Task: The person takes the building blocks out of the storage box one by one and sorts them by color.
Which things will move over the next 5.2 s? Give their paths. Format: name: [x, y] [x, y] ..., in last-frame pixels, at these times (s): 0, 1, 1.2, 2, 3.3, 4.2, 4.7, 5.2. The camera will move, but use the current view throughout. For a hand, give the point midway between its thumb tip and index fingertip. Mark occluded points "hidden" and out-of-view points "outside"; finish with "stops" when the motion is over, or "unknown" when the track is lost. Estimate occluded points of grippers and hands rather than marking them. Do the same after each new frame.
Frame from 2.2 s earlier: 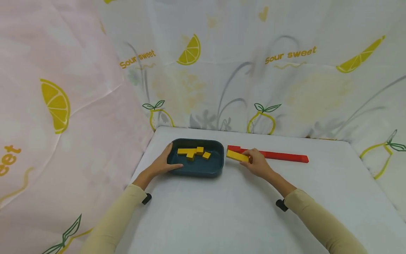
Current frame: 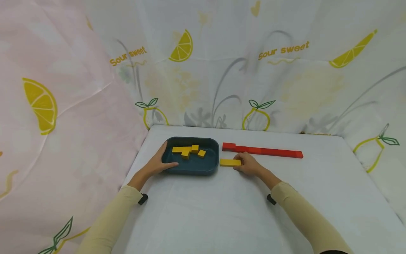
right hand: [231, 165] [230, 164] [230, 164] [230, 164] [212, 148] [184, 152] [181, 155] [181, 154]

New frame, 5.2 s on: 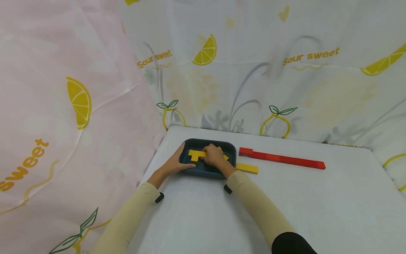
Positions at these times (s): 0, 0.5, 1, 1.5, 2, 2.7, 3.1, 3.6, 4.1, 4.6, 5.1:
long yellow block: [198, 153] [199, 148] [205, 146] [243, 150] [274, 168] [270, 171] stops
right hand: [198, 155] [199, 150] [205, 148] [243, 152] [273, 170] [271, 173] stops

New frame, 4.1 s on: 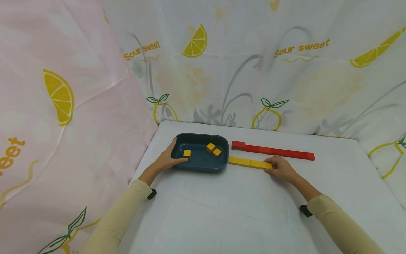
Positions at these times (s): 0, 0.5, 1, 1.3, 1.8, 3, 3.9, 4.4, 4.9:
right hand: [261, 167] [261, 167] [262, 167] [261, 167] [263, 161] [193, 152] [183, 155] [183, 156] [186, 151]

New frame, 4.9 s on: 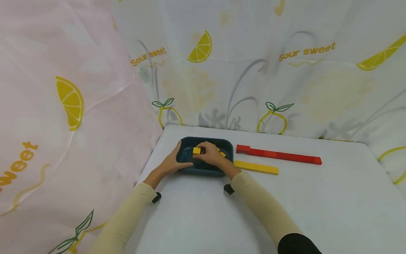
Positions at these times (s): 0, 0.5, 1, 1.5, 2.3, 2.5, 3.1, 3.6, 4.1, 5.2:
small yellow cube: [197, 151] [213, 147] [243, 148] [266, 157] [288, 168] [287, 168] [286, 169] stops
right hand: [191, 154] [208, 149] [236, 150] [261, 158] [282, 168] [282, 169] [280, 171] stops

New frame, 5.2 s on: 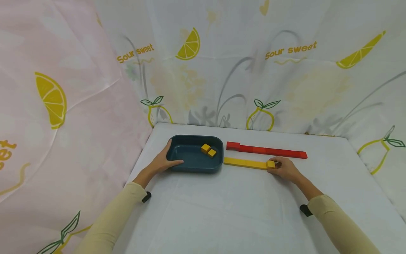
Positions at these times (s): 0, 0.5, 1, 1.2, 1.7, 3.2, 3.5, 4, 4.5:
right hand: [265, 167] [265, 167] [265, 167] [265, 167] [265, 167] [264, 167] [264, 167] [265, 155] [223, 149]

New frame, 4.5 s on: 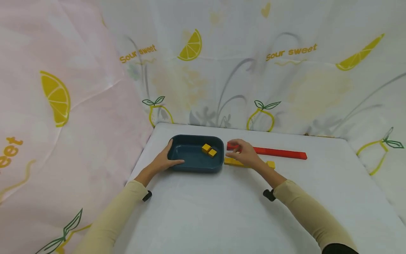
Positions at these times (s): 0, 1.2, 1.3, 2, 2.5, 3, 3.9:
small yellow cube: [206, 147] [206, 147] [206, 147] [202, 151] [200, 152] [198, 150] [196, 148]
right hand: [224, 149] [197, 144] [197, 145] [196, 152] [194, 153] [191, 150] [188, 150]

